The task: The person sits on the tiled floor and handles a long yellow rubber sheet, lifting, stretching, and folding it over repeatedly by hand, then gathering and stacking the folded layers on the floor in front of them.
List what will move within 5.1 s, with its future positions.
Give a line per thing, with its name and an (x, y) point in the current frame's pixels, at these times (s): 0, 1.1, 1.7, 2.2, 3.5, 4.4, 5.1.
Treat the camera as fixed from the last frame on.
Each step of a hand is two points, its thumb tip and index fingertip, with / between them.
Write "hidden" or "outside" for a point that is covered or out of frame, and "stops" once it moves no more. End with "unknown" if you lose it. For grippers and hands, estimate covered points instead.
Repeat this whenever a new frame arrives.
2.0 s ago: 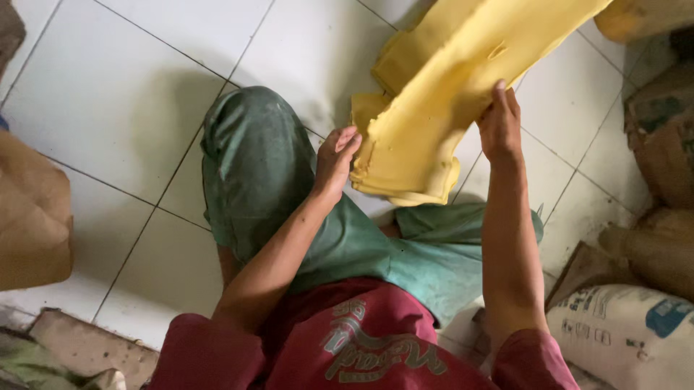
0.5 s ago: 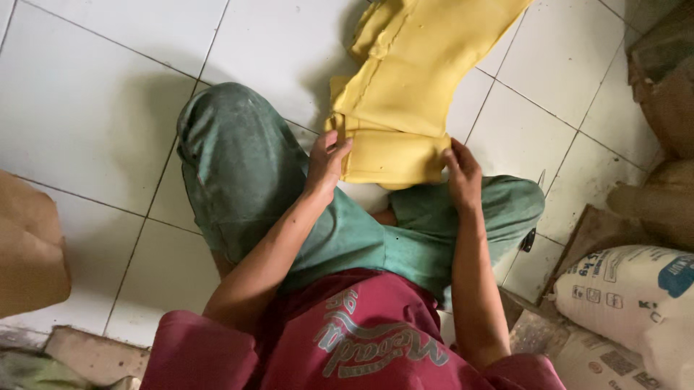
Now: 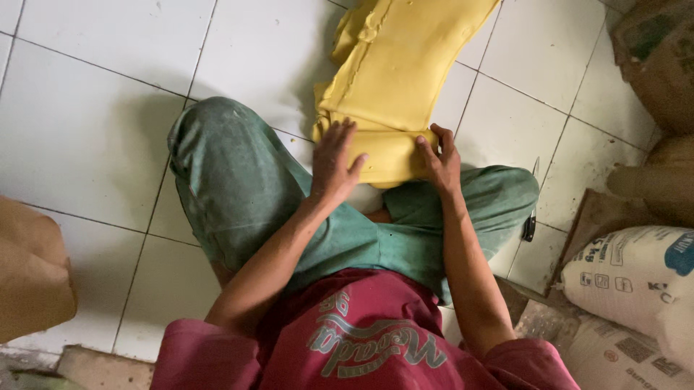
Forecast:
long yellow rubber sheet: (396, 81) (427, 3) (422, 5) (421, 8) (409, 36) (399, 64) (410, 53)
left hand: (365, 158)/(352, 124) (375, 165)/(362, 138) (379, 168)/(360, 153) (381, 147)/(363, 146) (346, 71)/(322, 57) (269, 84)/(246, 75) (294, 87)/(251, 86)
right hand: (419, 137)/(433, 126) (434, 130)/(429, 145) (415, 148)/(412, 144) (415, 142)/(412, 143) (413, 160)/(413, 161) (419, 113)/(417, 105) (412, 110)/(418, 108)

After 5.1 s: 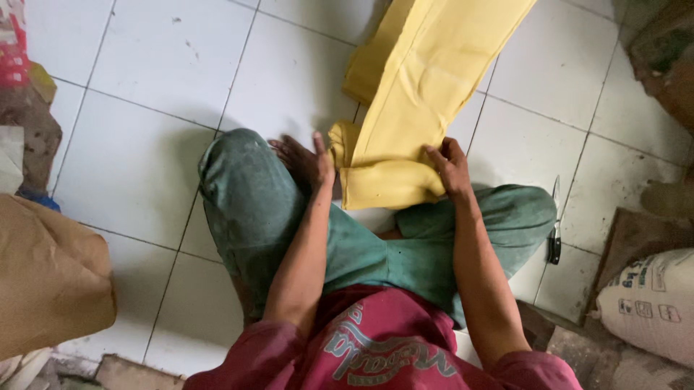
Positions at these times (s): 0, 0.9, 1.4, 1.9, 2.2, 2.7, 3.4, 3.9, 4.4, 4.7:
long yellow rubber sheet: (421, 92) (426, 78) (436, 53) (417, 81) (422, 77) (424, 73) (408, 90) (413, 95) (417, 91) (410, 102)
left hand: (317, 124)/(279, 124) (384, 211)/(384, 187) (371, 193)/(388, 177) (370, 187)/(374, 151) (365, 176)/(384, 150) (363, 169)/(370, 152) (363, 169)/(339, 129) (375, 178)/(363, 124) (387, 156)/(369, 121) (334, 142)/(324, 138)
right hand: (425, 142)/(431, 140) (419, 207)/(426, 186) (423, 199)/(427, 172) (387, 185)/(398, 158) (387, 189)/(396, 168) (397, 186)/(402, 159) (416, 162)/(437, 146) (402, 175)/(433, 150) (411, 164)/(437, 147) (412, 167)/(427, 150)

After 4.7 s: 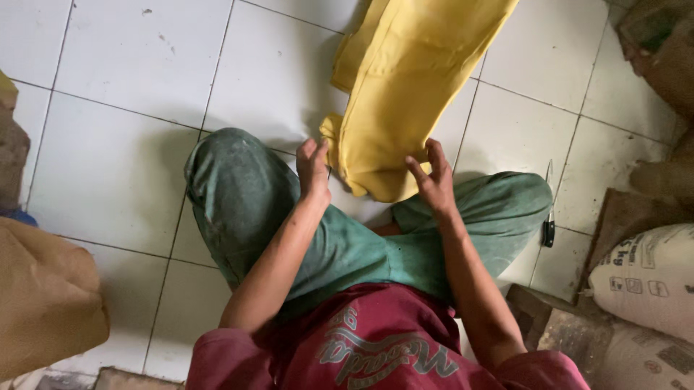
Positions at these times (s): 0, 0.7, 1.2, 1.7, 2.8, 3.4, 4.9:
long yellow rubber sheet: (403, 92) (403, 93) (410, 85) (405, 67) (405, 67) (412, 49) (424, 46)
left hand: (325, 136)/(313, 132) (361, 165)/(361, 174) (369, 161)/(377, 159) (356, 165)/(342, 152) (321, 101)/(320, 98) (358, 40)/(360, 42) (376, 110)/(368, 81)
right hand: (406, 158)/(420, 141) (420, 148)/(421, 148) (454, 135)/(435, 135) (460, 138)/(460, 123) (420, 143)/(414, 132) (419, 141)/(418, 132) (409, 100)/(437, 63)

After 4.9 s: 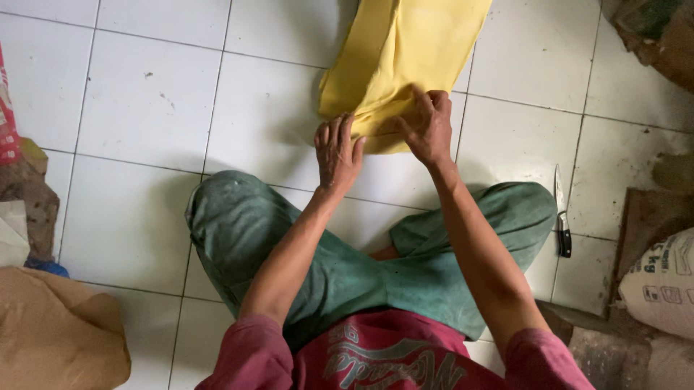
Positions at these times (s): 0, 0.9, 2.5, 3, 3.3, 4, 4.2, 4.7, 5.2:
long yellow rubber sheet: (401, 70) (406, 44) (429, 40) (424, 29) (414, 17) (434, 25) (436, 14) (409, 36) (396, 16)
left hand: (364, 137)/(351, 111) (378, 196)/(370, 157) unknown
right hand: (396, 122)/(417, 85) (403, 159)/(429, 138) outside (432, 136)/(421, 133) (460, 74)/(462, 72) outside outside (454, 84)/(450, 77) (393, 108)/(401, 64)

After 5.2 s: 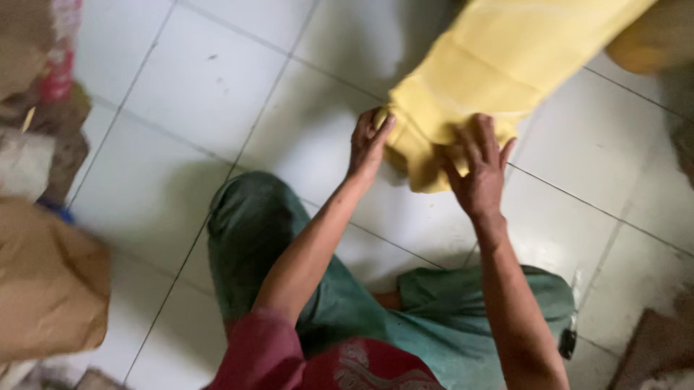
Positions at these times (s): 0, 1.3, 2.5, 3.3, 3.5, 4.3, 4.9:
long yellow rubber sheet: (477, 76) (478, 85) (487, 85) (484, 82) (482, 93) (492, 85) (490, 81)
left hand: (389, 118)/(377, 104) (422, 126)/(395, 124) (439, 103)/(413, 78) (462, 76)/(433, 62) (441, 110)/(431, 78) (447, 78)/(459, 62) (470, 79)/(467, 66)
right hand: (445, 159)/(468, 122) (407, 171)/(431, 137) (463, 148)/(488, 136) (495, 114)/(498, 114) (486, 138)/(499, 123) (491, 146)/(511, 110) (532, 121)/(513, 118)

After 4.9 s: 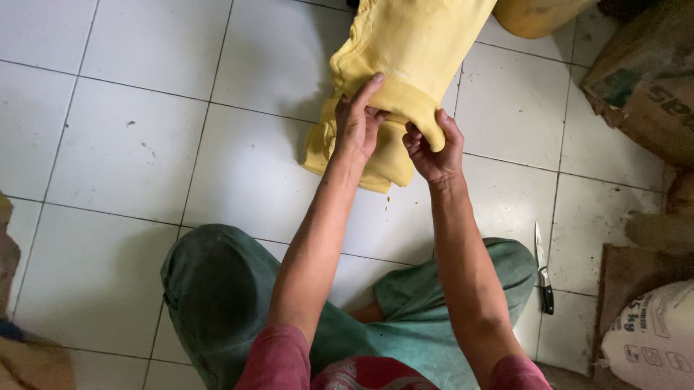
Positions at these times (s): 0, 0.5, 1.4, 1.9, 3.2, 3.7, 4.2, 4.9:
long yellow rubber sheet: (396, 81) (404, 71) (412, 61) (397, 55) (384, 92) (387, 84) (372, 118) (353, 161)
left hand: (376, 85)/(371, 71) (373, 80)/(369, 62) (368, 84)/(368, 79) (344, 60)/(347, 51) outside outside unknown
right hand: (444, 108)/(427, 109) (487, 96)/(449, 71) (405, 118)/(412, 110) (379, 103)/(388, 98) (428, 168)/(426, 164) (432, 168)/(428, 165) (458, 160)/(457, 159) (408, 183)/(406, 176)

